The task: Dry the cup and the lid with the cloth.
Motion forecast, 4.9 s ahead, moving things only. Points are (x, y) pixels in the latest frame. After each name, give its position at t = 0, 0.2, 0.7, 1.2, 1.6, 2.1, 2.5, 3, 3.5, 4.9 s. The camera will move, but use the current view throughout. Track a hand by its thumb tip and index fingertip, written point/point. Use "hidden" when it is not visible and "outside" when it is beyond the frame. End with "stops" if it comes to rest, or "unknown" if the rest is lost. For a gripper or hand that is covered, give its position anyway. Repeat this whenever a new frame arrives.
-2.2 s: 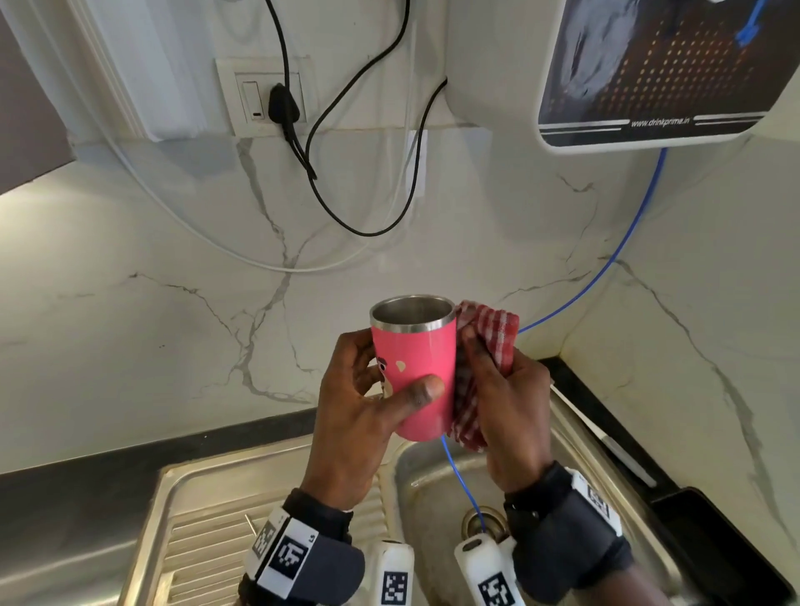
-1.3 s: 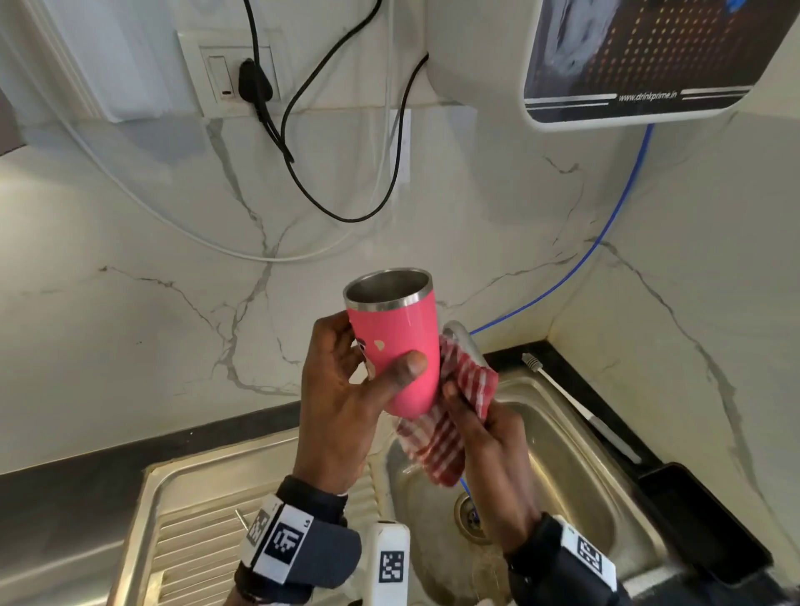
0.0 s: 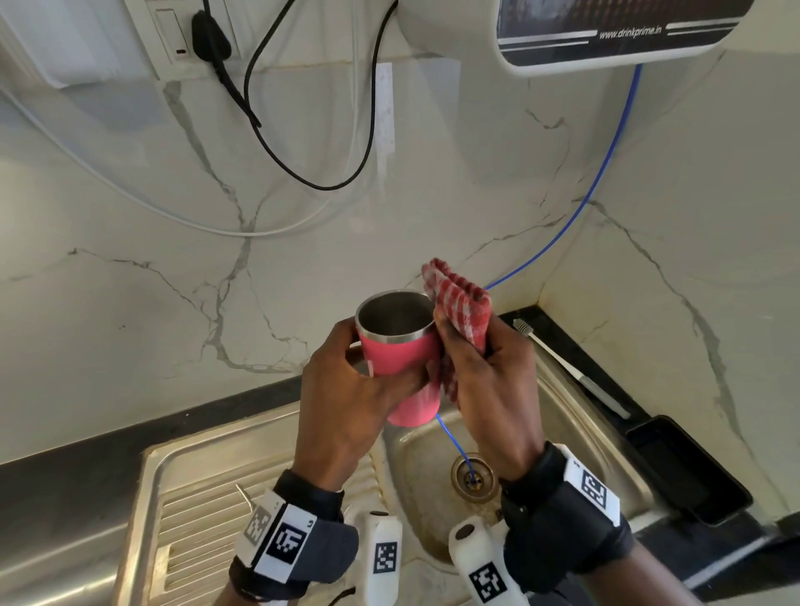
pink steel cup: (400, 356) (388, 324) (397, 334) (407, 346) (406, 357) (406, 360) (409, 349) (422, 352) stops
red and white checked cloth: (458, 312) (455, 348) (466, 359) (472, 370) (469, 342) (458, 339) (467, 358) (481, 366) (488, 368) (482, 342)
left hand: (438, 361)/(390, 306) (420, 332)/(371, 287) (427, 347)/(387, 293) (425, 365)/(397, 303) (420, 377)/(378, 314) (441, 347)/(408, 310) (441, 345)/(406, 302) (450, 354)/(419, 303) (454, 357)/(422, 303) (452, 367)/(396, 309)
right hand: (446, 316)/(434, 330) (439, 346)/(426, 362) (459, 349)/(439, 356) (461, 356)/(442, 370) (453, 352)/(443, 359) (443, 362)/(438, 342) (457, 381)/(441, 377) (472, 368)/(455, 361) (479, 365)/(458, 353) (470, 365)/(450, 348)

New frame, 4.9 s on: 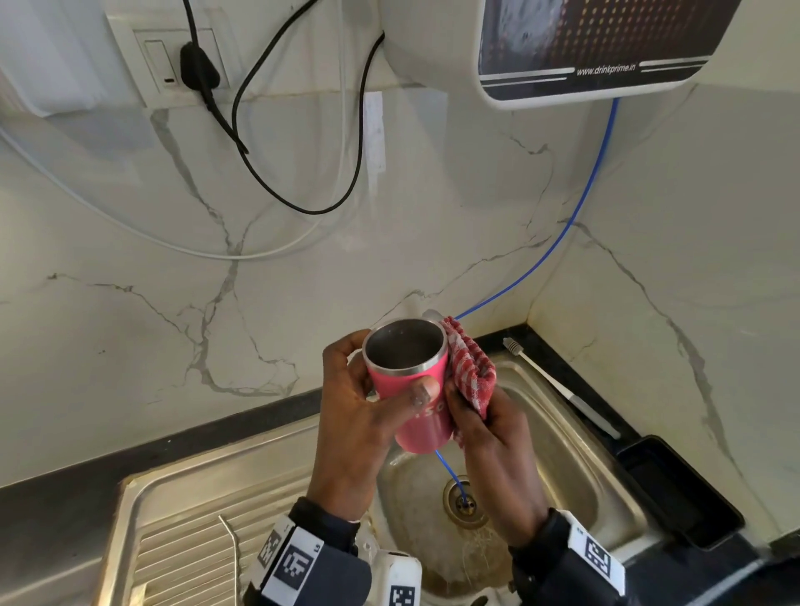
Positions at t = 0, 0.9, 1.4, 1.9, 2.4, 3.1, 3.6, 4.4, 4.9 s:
pink steel cup: (411, 384) (391, 384) (403, 386) (402, 396) (408, 390) (408, 382) (428, 407) (399, 369) (387, 382)
red and white checked cloth: (469, 370) (459, 396) (475, 402) (468, 422) (471, 396) (478, 393) (490, 377) (429, 440) (435, 463)
left hand: (439, 398)/(382, 337) (418, 394)/(386, 329) (420, 393)/(401, 327) (420, 405)/(405, 332) (427, 393)/(390, 327) (439, 395)/(386, 327) (442, 422)/(411, 342) (413, 376)/(354, 334) (400, 387)/(350, 348)
right hand: (457, 394)/(437, 376) (453, 398)/(440, 417) (467, 397)/(453, 403) (459, 402)/(442, 410) (456, 395)/(441, 403) (466, 379)/(442, 371) (484, 364)/(455, 361) (463, 394)/(428, 389) (468, 419)/(436, 415)

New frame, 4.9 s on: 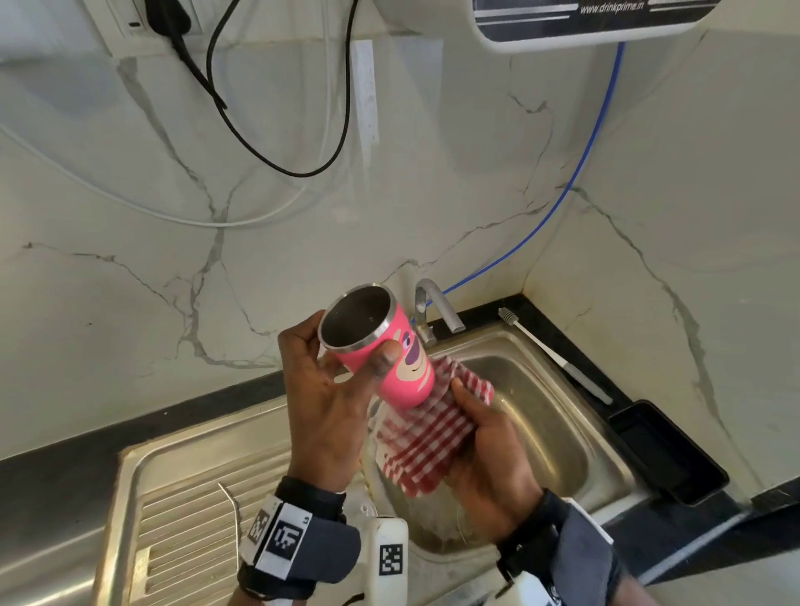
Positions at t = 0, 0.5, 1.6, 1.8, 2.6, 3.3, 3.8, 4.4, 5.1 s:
pink steel cup: (379, 346) (374, 368) (405, 425) (412, 432) (419, 444) (418, 477) (407, 463) (382, 453) (396, 456)
red and white checked cloth: (429, 427) (453, 436) (456, 462) (454, 447) (444, 448) (444, 459) (444, 467) (440, 480) (459, 471)
left hand: (391, 351)/(340, 314) (398, 380)/(337, 334) (459, 484)/(422, 387) (464, 487)/(427, 396) (452, 495)/(436, 401) (446, 526)/(443, 436) (432, 514)/(429, 424) (425, 518)/(426, 427) (441, 500)/(429, 425)
right hand: (461, 384)/(429, 381) (481, 394)/(451, 389) (466, 467)/(420, 442) (461, 469)/(410, 428) (442, 472)/(420, 470) (455, 502)/(434, 502) (429, 493)/(409, 477) (420, 446)/(396, 455) (442, 435)/(415, 452)

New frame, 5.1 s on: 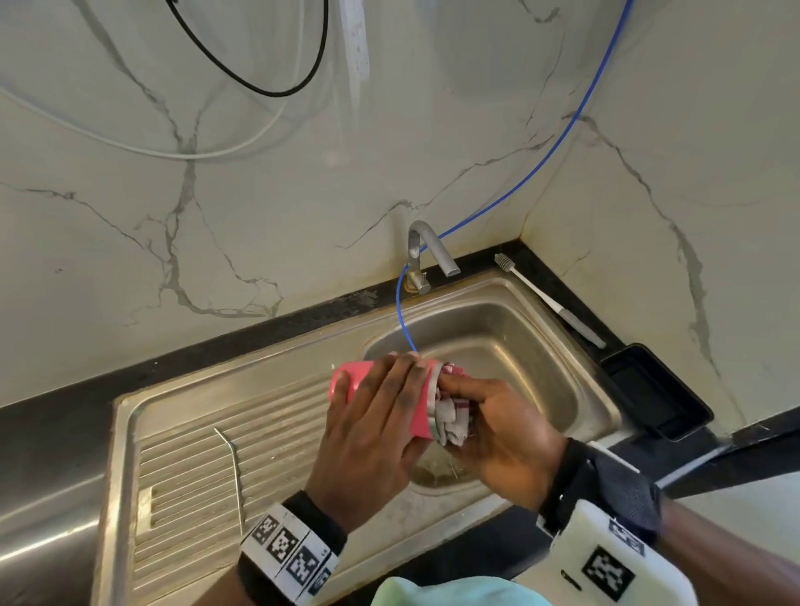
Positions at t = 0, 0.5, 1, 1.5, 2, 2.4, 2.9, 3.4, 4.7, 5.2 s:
pink steel cup: (388, 397) (398, 388) (409, 399) (386, 395) (383, 373) (379, 370) (403, 375) (385, 274) (364, 359) (319, 379)
red and white checked cloth: (451, 410) (449, 400) (435, 393) (437, 369) (422, 329) (408, 341) (418, 302) (424, 349) (433, 393) (436, 415)
left hand: (432, 438)/(421, 366) (432, 430)/(423, 348) (444, 444)/(427, 343) (423, 411)/(386, 345) (390, 332)/(377, 306) (382, 295)/(382, 321) (380, 313)/(385, 316) (379, 281)/(361, 259) (381, 387)/(335, 345) (335, 394)/(301, 353)
right hand: (434, 376)/(406, 392) (424, 383)/(410, 402) (425, 415)/(413, 414) (468, 353)/(444, 352) (422, 365)/(409, 316) (396, 375)/(388, 293) (410, 340)/(385, 291) (447, 304)/(390, 309) (444, 360)/(421, 358) (437, 415)/(435, 408)

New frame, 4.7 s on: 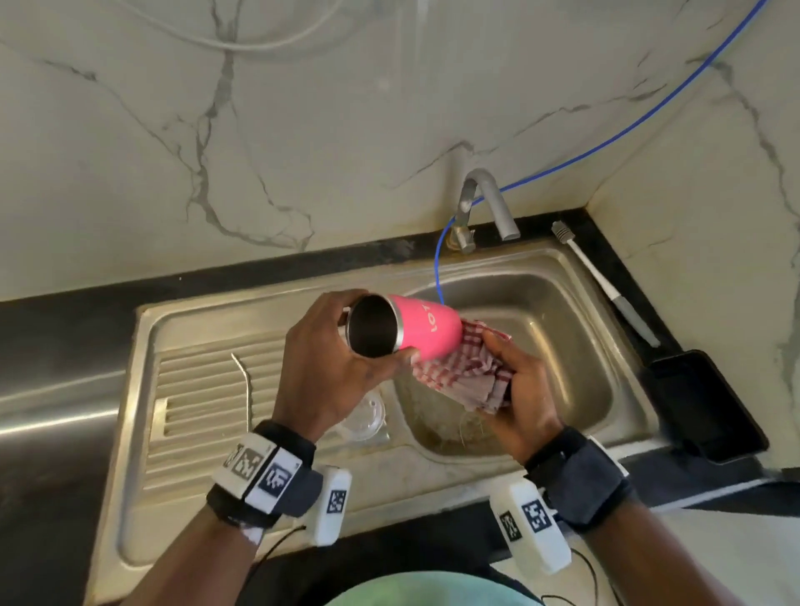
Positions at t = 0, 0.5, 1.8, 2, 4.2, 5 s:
pink steel cup: (402, 327) (344, 332) stops
red and white checked cloth: (465, 370) (461, 389) (492, 390) (516, 360) (581, 327) (578, 300)
clear plastic lid: (361, 415) (361, 415) (398, 398) (430, 364) (549, 289) (543, 282)
left hand: (413, 357)/(368, 300) (357, 348)/(327, 298) (421, 400)/(402, 367) (430, 333)/(446, 327) (532, 240)/(539, 267) (555, 193)/(526, 276)
right hand: (485, 336)/(459, 329) (463, 391)/(460, 381) (485, 394)/(484, 373) (501, 367)/(518, 344) (551, 318)/(537, 292) (526, 315)/(556, 282)

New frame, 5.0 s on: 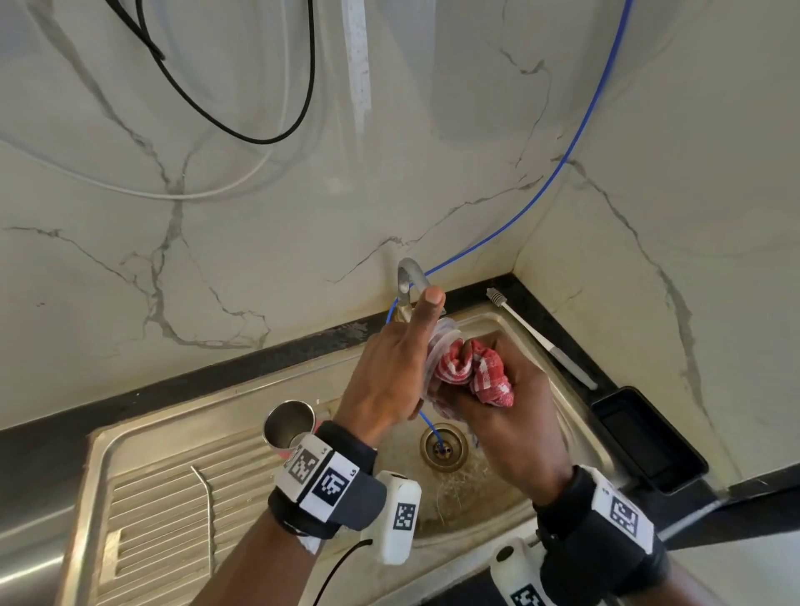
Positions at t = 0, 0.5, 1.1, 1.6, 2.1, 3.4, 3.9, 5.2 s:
red and white checked cloth: (474, 370) (472, 365) (499, 361) (485, 364) (442, 406) (477, 340) (475, 334) (495, 335)
clear plastic lid: (440, 360) (438, 349) (444, 352) (439, 353) (419, 371) (384, 343) (392, 346) (406, 328)
left hand: (433, 291)/(439, 352) (428, 292)/(435, 339) (389, 296)/(437, 297) (425, 318)/(452, 324) (415, 309)/(441, 359) (355, 299)/(390, 310) (361, 295)/(404, 318) (375, 284)/(431, 308)
right hand: (436, 388)/(455, 357) (430, 385)/(455, 352) (459, 376)/(477, 346) (458, 353)/(451, 335) (414, 407)/(428, 377) (451, 360)/(466, 325) (445, 348)/(467, 316) (462, 351)/(494, 330)

